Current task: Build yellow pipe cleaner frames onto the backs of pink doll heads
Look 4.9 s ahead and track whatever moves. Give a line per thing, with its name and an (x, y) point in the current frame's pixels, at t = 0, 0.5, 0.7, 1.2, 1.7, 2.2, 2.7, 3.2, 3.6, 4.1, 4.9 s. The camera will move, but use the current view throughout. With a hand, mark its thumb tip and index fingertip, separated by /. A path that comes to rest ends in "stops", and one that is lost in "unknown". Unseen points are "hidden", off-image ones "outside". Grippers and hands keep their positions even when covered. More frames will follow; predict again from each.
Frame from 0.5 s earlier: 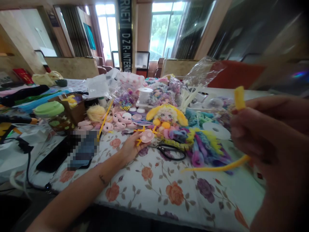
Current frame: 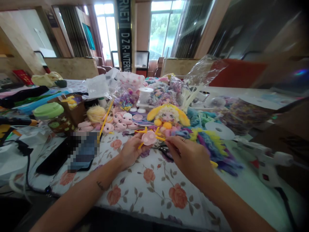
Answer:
pink doll head with yellow pipe cleaner frame: (149, 138) (147, 137) (146, 136) (148, 137) (152, 140) (154, 140) stops
long yellow pipe cleaner: (213, 164) (234, 146) (207, 150) (193, 156) (189, 157) (188, 159) (189, 159) (189, 159) stops
left hand: (145, 141)/(148, 134) (143, 142)/(146, 133) (142, 142)/(144, 133) (146, 149)/(145, 130) (151, 152)/(148, 129) (154, 153)/(155, 136) (155, 152)/(154, 131) (157, 153)/(154, 131) (157, 153)/(154, 130) (157, 150)/(154, 131) (156, 149)/(153, 131)
right hand: (168, 142)/(167, 142) (215, 132)/(216, 119) (172, 148)/(165, 147) (161, 154)/(160, 155) (160, 153)/(162, 156) (158, 153)/(160, 158) (159, 153)/(159, 157) (160, 152)/(159, 156) stops

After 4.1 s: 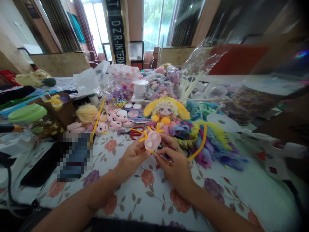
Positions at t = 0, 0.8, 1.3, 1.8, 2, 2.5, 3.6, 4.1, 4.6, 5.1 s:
pink doll head with yellow pipe cleaner frame: (153, 141) (151, 141) (147, 137) (149, 140) (150, 141) (150, 143) (146, 137) (147, 138) (149, 140) (149, 141)
long yellow pipe cleaner: (190, 159) (189, 160) (189, 157) (188, 154) (188, 154) (189, 153) (182, 146) (182, 142) stops
left hand: (154, 151)/(150, 129) (152, 150)/(148, 129) (148, 147)/(143, 126) (151, 149)/(148, 129) (152, 150)/(150, 130) (151, 152)/(151, 132) (145, 147)/(142, 127) (146, 150)/(145, 129) (147, 151)/(144, 131) (148, 152)/(145, 131)
right hand: (157, 153)/(155, 157) (155, 152)/(154, 155) (157, 151)/(153, 152) (158, 152)/(151, 154) (158, 152)/(151, 153) (160, 150)/(153, 151) (155, 147)/(155, 147) (155, 145)/(156, 147) (155, 147)/(156, 149) (156, 147)/(158, 148)

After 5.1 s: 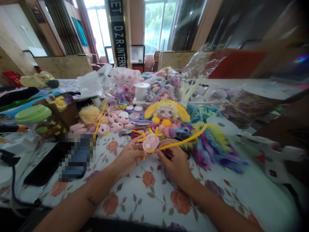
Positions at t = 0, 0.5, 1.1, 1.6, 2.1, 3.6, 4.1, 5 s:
pink doll head with yellow pipe cleaner frame: (151, 142) (151, 143) (151, 142) (142, 133) (149, 144) (157, 143) (157, 143) (161, 135)
long yellow pipe cleaner: (181, 143) (181, 145) (181, 146) (176, 145) (177, 164) (182, 169) (181, 169) (183, 165)
left hand: (149, 153)/(146, 133) (149, 153)/(149, 133) (148, 148)/(147, 138) (140, 140)/(138, 133) (145, 145)/(144, 141) (150, 152)/(151, 145) (145, 147)/(148, 145) (142, 156)/(146, 159)
right hand: (158, 149)/(159, 150) (159, 150)/(158, 150) (158, 149)/(158, 149) (154, 151)/(161, 162) (150, 136)/(148, 136) (154, 134)/(158, 139) (153, 133)/(157, 139) (160, 127)/(162, 131)

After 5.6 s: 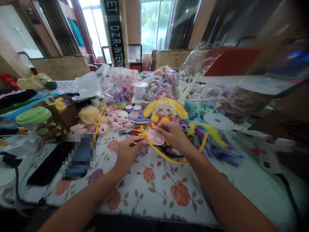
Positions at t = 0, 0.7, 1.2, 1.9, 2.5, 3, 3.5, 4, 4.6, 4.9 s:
pink doll head with yellow pipe cleaner frame: (155, 137) (154, 139) (160, 132) (162, 130) (160, 132) (159, 136) (158, 146) (157, 144) (150, 136) (152, 138)
long yellow pipe cleaner: (180, 163) (178, 165) (183, 161) (184, 161) (183, 162) (183, 164) (183, 172) (182, 169) (187, 154) (187, 149)
left hand: (146, 141)/(146, 138) (144, 141)/(145, 144) (148, 147)/(145, 159) (152, 153)/(149, 158) (143, 137)/(136, 143) (142, 138)/(141, 137) (151, 150)/(155, 151) (150, 148)/(152, 150) (144, 143)/(147, 143) (144, 145)/(149, 145)
right hand: (154, 128)/(156, 133) (152, 130)/(155, 135) (159, 123)/(161, 128) (161, 122)/(164, 127) (159, 124)/(161, 128) (158, 127)/(159, 131) (152, 137)/(154, 138) (152, 134)/(153, 135) (158, 152)/(160, 153) (162, 146)/(159, 148)

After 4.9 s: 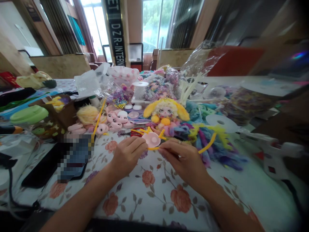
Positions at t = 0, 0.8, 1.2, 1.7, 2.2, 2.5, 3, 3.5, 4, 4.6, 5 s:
pink doll head with yellow pipe cleaner frame: (152, 140) (155, 144) (154, 145) (154, 150) (154, 152) stops
left hand: (143, 147)/(149, 148) (146, 149)/(151, 151) (147, 148)/(150, 150) (148, 148)/(148, 153) (150, 150)/(151, 148) (148, 150)/(154, 149) (148, 150)/(154, 150) (151, 152)/(155, 147) (152, 154)/(157, 153) (154, 157)/(155, 149) (153, 156)/(157, 151)
right hand: (162, 149)/(159, 151) (165, 148)/(157, 149) (164, 149)/(156, 150) (162, 152)/(157, 154) (162, 153)/(160, 154) (161, 152)/(160, 153) (160, 152)/(160, 155) (159, 149)/(159, 153) (157, 153)/(158, 156) stops

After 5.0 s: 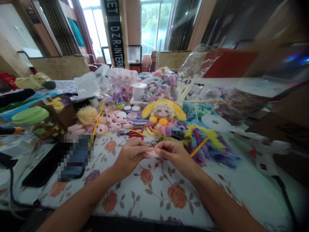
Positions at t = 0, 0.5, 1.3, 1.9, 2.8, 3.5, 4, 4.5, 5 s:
pink doll head with yellow pipe cleaner frame: (152, 153) (151, 148) (151, 148) (150, 148) (149, 144) (150, 142) (151, 141) (153, 139) (150, 144)
left hand: (150, 154)/(154, 149) (147, 149)/(151, 143) (146, 150)/(151, 144) (149, 151)/(150, 140) (145, 147)/(148, 150) (146, 147)/(148, 141) (144, 142)/(145, 144) (130, 134)/(130, 143) (142, 143)/(146, 140)
right hand: (154, 149)/(156, 153) (153, 149)/(153, 147) (153, 148)/(153, 149) (153, 148)/(154, 146) (152, 151)/(151, 150) (155, 147)/(153, 150) (152, 151)/(150, 154) (154, 150)/(150, 152) (152, 154)/(148, 156)

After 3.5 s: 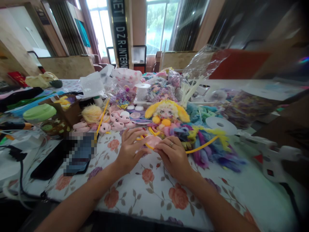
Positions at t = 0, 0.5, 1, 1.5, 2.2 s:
pink doll head with yellow pipe cleaner frame: (153, 142) (154, 141) (156, 139) (153, 144) (161, 135)
long yellow pipe cleaner: (186, 153) (186, 157) (188, 159) (186, 158) (194, 154)
left hand: (148, 147)/(150, 141) (147, 141)/(147, 144) (132, 133)/(133, 142) (145, 143)/(148, 139) (134, 136)/(135, 145)
right hand: (157, 147)/(155, 150) (155, 151)/(152, 154) (156, 150)/(152, 151) (154, 154)/(150, 155) (162, 144)/(159, 146)

